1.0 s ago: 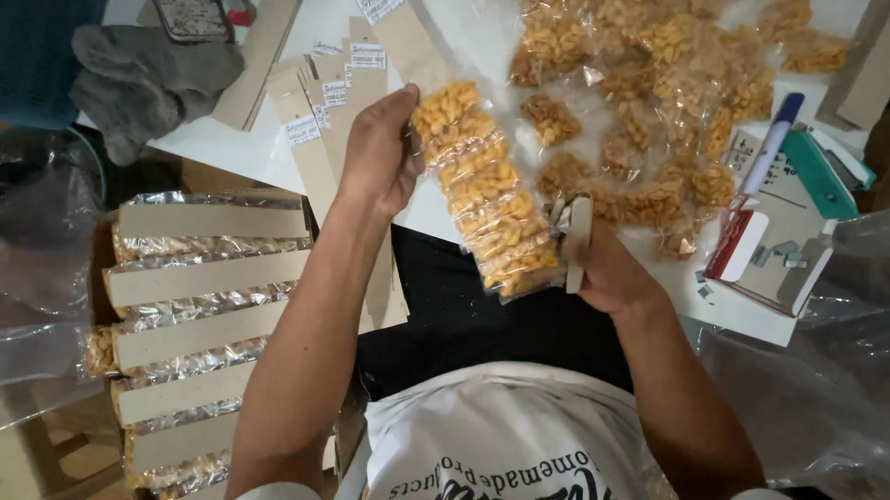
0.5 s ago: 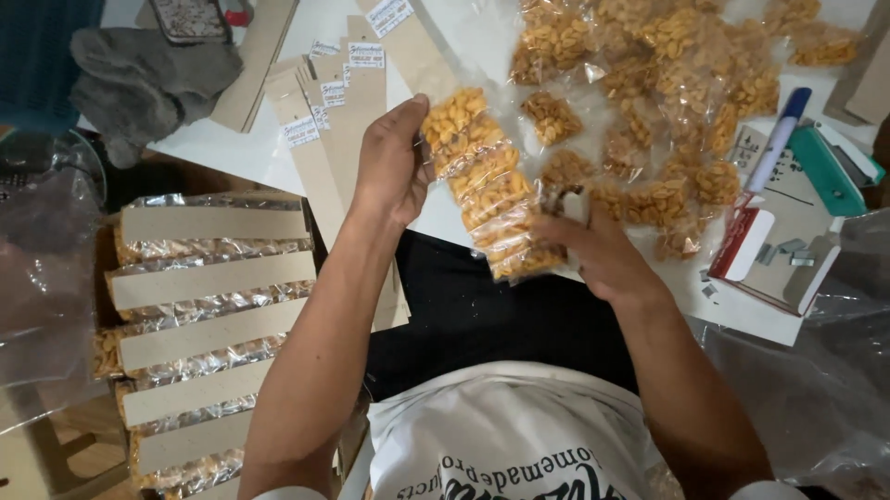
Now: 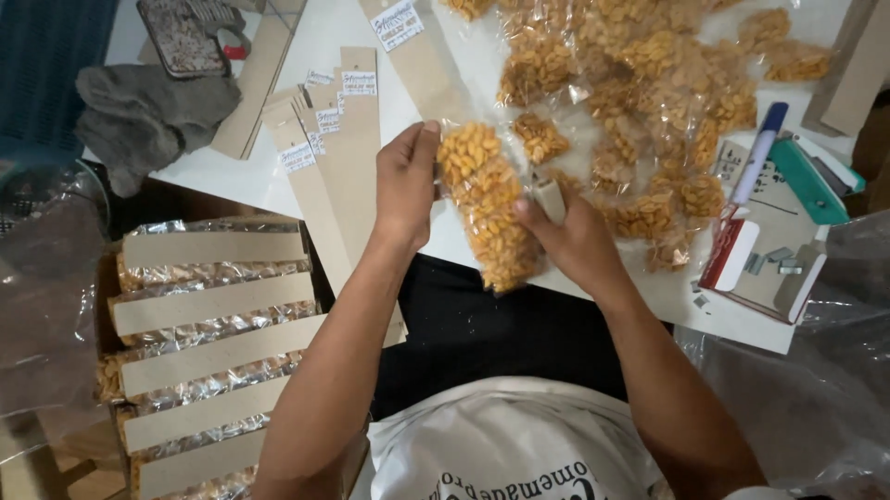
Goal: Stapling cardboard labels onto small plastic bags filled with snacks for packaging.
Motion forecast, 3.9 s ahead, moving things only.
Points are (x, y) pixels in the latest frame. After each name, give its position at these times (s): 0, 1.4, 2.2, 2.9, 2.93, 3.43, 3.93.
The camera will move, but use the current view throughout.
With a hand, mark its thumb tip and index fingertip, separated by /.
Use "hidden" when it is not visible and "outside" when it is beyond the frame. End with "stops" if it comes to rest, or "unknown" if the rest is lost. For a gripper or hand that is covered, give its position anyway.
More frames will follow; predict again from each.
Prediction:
cardboard label strip with snack bags attached: (476, 178) (495, 182) (492, 184) (510, 181) (510, 182) (504, 195) (495, 184)
beige stapler: (549, 199) (563, 32) (702, 45) (590, 7) (594, 1) (600, 95) (584, 151)
left hand: (430, 130)/(449, 145) (480, 125)/(458, 171) (477, 113)/(482, 135) (496, 113)/(465, 161) (499, 121)/(486, 153) (488, 130)/(448, 87) unknown
right hand: (502, 211)/(527, 214) (522, 31)/(525, 83) (722, 62)/(724, 23) outside/(538, 8) outside/(536, 28) (575, 91)/(595, 97) (576, 160)/(594, 131)

